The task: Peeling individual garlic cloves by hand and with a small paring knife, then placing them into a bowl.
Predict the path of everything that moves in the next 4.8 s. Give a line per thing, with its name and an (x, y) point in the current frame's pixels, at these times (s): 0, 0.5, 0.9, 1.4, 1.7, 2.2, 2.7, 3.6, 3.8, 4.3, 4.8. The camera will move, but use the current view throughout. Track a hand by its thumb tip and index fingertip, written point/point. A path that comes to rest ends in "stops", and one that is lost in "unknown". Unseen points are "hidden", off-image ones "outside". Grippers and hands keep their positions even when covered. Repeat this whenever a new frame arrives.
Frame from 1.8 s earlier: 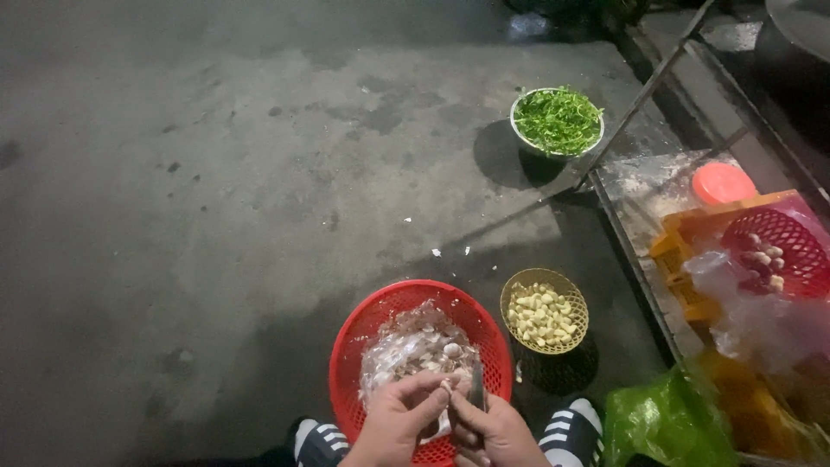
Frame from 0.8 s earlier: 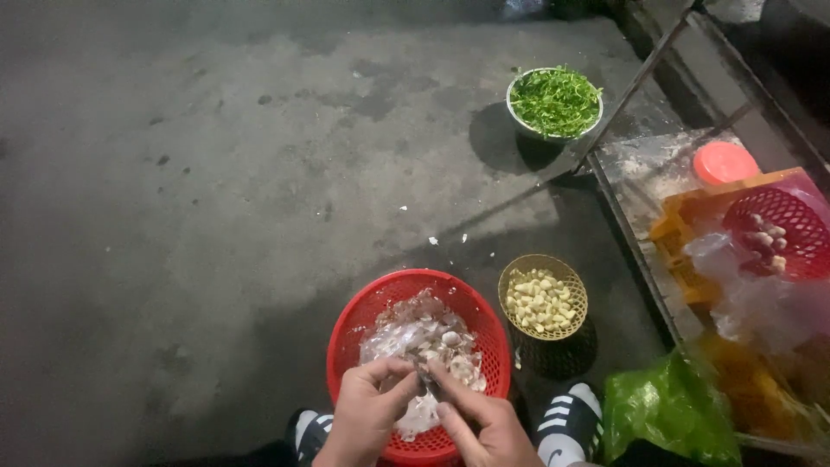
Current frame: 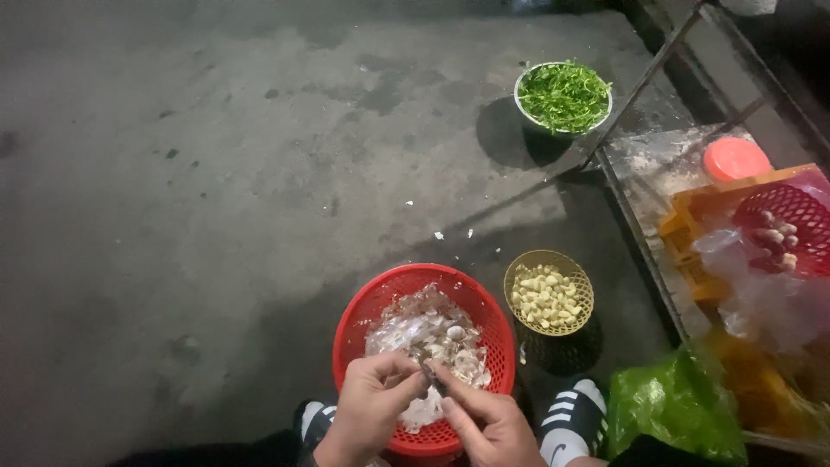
small paring knife: (441, 388) (449, 385) (437, 381) (462, 404) (458, 399) (451, 392) (444, 384) (455, 400) (451, 395) (452, 396) (451, 403)
small garlic clove: (421, 367) (427, 362) (423, 360) (435, 358) (433, 365) (433, 353) (423, 364) stops
left hand: (431, 373)/(431, 381) (429, 366)/(429, 355) (429, 355)/(428, 381) (435, 365)/(437, 371) (435, 366)/(436, 367) (428, 359)/(435, 353) (422, 361)/(434, 364) (426, 368)/(430, 355) (424, 364)/(432, 354) stops
right hand: (443, 403)/(432, 360) (454, 391)/(432, 355) (448, 400)/(434, 361) (459, 387)/(440, 352) (472, 378)/(458, 336) (460, 386)/(450, 342) (447, 395)/(430, 357) (460, 384)/(434, 358) (453, 397)/(431, 360) stops

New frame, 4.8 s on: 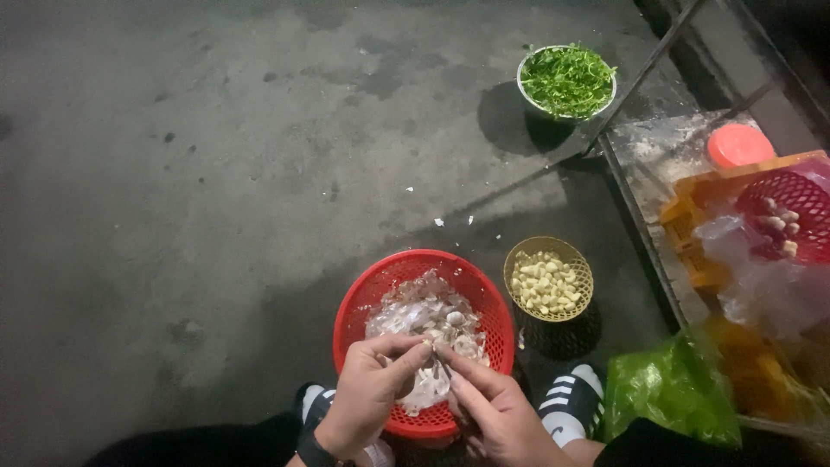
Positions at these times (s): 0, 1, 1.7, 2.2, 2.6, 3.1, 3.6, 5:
small paring knife: (451, 387) (456, 380) (457, 381) (456, 380) (469, 372) hidden hidden hidden
left hand: (426, 348)/(437, 343) (423, 346)/(432, 337) (425, 350)/(435, 329) (426, 348)/(435, 339) (421, 345)/(427, 334) (497, 291)/(496, 312) (490, 298)/(499, 287) (439, 342)/(445, 339)
right hand: (453, 380)/(432, 343) (459, 378)/(440, 337) (459, 375)/(437, 344) (458, 375)/(438, 341) (470, 363)/(453, 330) (457, 393)/(447, 386) (464, 338)/(459, 348) (473, 333)/(447, 348)

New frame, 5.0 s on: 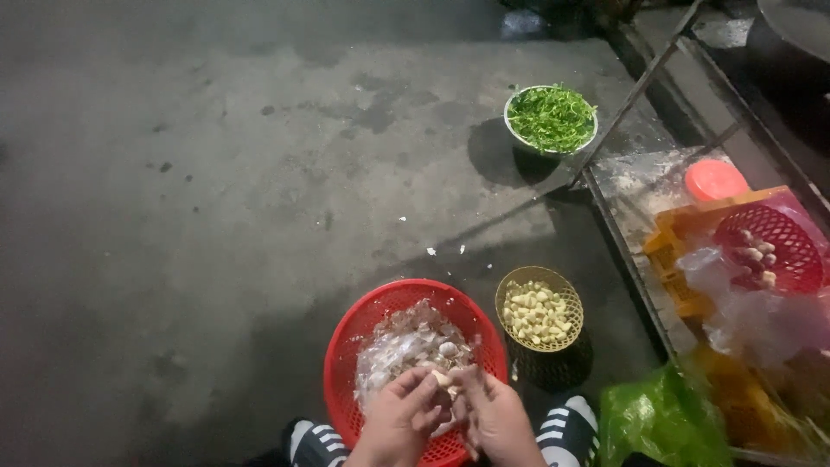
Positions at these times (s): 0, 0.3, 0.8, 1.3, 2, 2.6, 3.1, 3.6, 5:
plump garlic clove: (441, 379) (425, 366) (427, 373) (429, 371) (420, 368) (423, 373) (420, 374) (419, 379) (414, 365)
left hand: (435, 376)/(441, 372) (424, 367)/(427, 348) (428, 381)/(427, 354) (431, 379)/(436, 360) (420, 373)/(430, 363) (424, 375)/(433, 369) (422, 375)/(433, 366) (426, 386)/(434, 371) (411, 371)/(420, 348)
right hand: (468, 366)/(443, 381) (460, 388)/(444, 353) (438, 405)/(435, 365) (443, 400)/(435, 368) (449, 402)/(443, 356) (439, 418)/(429, 368) (440, 418)/(428, 371) (440, 412)/(429, 375) (456, 397)/(445, 359)

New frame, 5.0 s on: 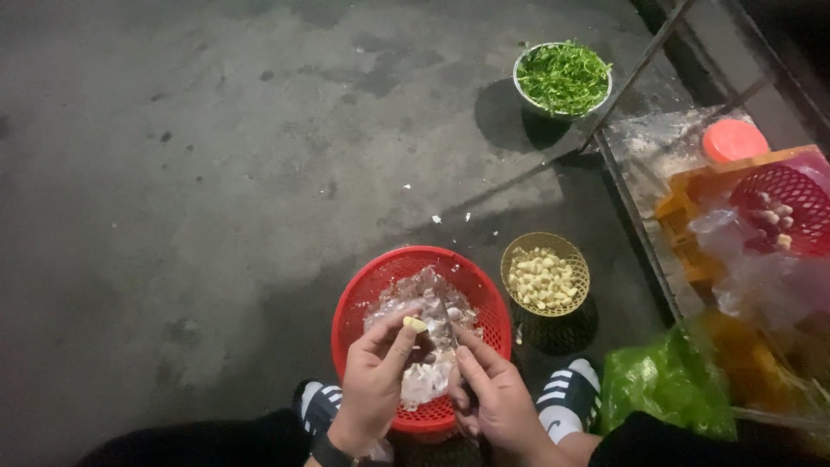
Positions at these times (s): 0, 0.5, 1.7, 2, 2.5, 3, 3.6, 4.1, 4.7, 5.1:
small paring knife: (458, 350) (453, 350) (455, 361) (458, 362) (448, 366) (453, 362) (455, 358) (460, 354) (460, 355) (452, 357)
plump garlic clove: (415, 324) (417, 324) (424, 333) (429, 331) (418, 335) (420, 337) (423, 343) (420, 344) (409, 322) (408, 320)
left hand: (412, 330)/(421, 309) (417, 332)/(416, 310) (422, 339)/(433, 320) (416, 333)/(435, 313) (427, 347)/(431, 324) (422, 349)/(431, 327) (428, 355)/(434, 325) (428, 355)/(427, 316) (410, 328)/(419, 309) (406, 325)/(412, 306)
right hand: (458, 356)/(447, 320) (457, 360)/(451, 315) (462, 351)/(442, 343) (464, 347)/(458, 381) (451, 362)/(428, 353) (455, 359)/(431, 348) (458, 354)/(441, 363) (462, 351)/(448, 357) (466, 356)/(445, 329) (458, 364)/(431, 353)

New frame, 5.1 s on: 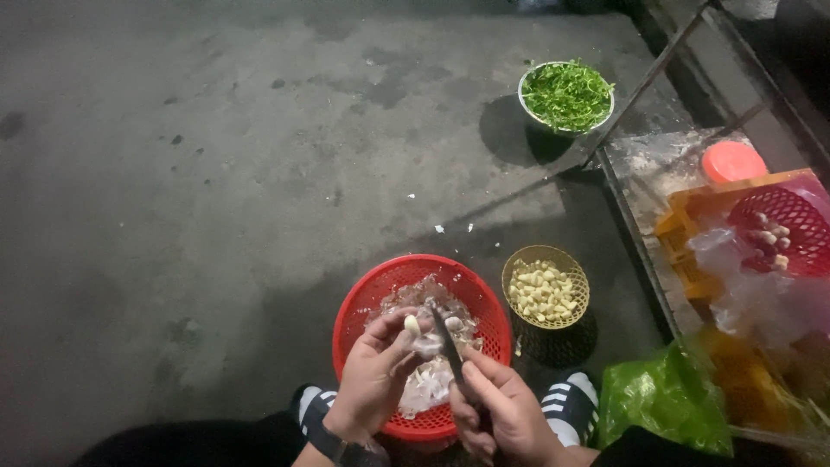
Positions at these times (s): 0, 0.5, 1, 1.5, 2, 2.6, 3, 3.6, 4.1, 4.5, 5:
small paring knife: (455, 362) (456, 365) (449, 366) (466, 358) (468, 361) (439, 370) (442, 366) (443, 371) (451, 365) (444, 367) (445, 368)
plump garlic clove: (412, 324) (400, 325) (399, 326) (420, 340) (412, 339) (415, 341) (418, 347) (421, 348) stops
left hand: (411, 329)/(417, 311) (390, 321)/(404, 326) (386, 314)/(409, 333) (416, 331)/(430, 321) (400, 328)/(420, 329) (407, 335)/(414, 335) (412, 339)/(419, 337) (413, 341)/(419, 337) (414, 337)/(422, 332) (420, 343)/(428, 332) (425, 346)/(430, 340)
right hand: (462, 368)/(435, 358) (457, 360)/(451, 371) (453, 359)/(451, 395) (469, 352)/(448, 352) (459, 362)/(450, 324) (444, 387)/(430, 342) (444, 382)/(425, 340) (443, 383)/(427, 340) (450, 374)/(434, 338) (444, 377)/(434, 334) (443, 377)/(430, 341)

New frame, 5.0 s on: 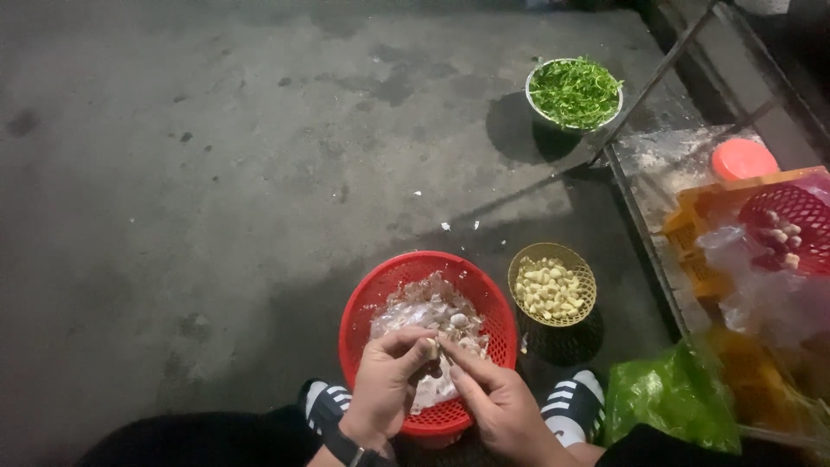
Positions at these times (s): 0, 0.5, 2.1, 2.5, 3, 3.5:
small paring knife: (450, 365) (445, 364) hidden hidden hidden (747, 320)

